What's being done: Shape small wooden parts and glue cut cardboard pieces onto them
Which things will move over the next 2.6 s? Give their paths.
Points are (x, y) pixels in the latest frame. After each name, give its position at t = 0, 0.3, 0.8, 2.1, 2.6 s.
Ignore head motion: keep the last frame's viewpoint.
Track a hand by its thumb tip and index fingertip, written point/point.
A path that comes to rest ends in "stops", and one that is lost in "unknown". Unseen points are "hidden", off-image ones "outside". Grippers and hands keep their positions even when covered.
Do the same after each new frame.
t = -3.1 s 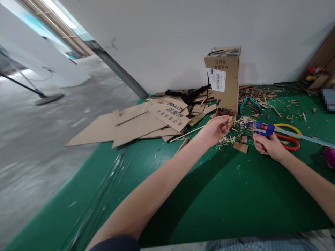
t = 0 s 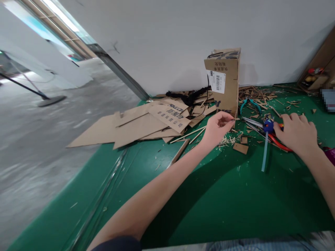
small cut cardboard strip: (235, 119) (238, 122) (247, 133) (244, 134) (244, 135)
left hand: (235, 122)/(233, 121) (236, 124)/(236, 124) (244, 134)/(246, 135) (239, 138)/(245, 133) (240, 140)/(245, 132)
right hand: (276, 124)/(281, 120) (263, 130)/(262, 126) (250, 138)/(247, 134) (253, 136)/(252, 135) (251, 137)/(250, 137)

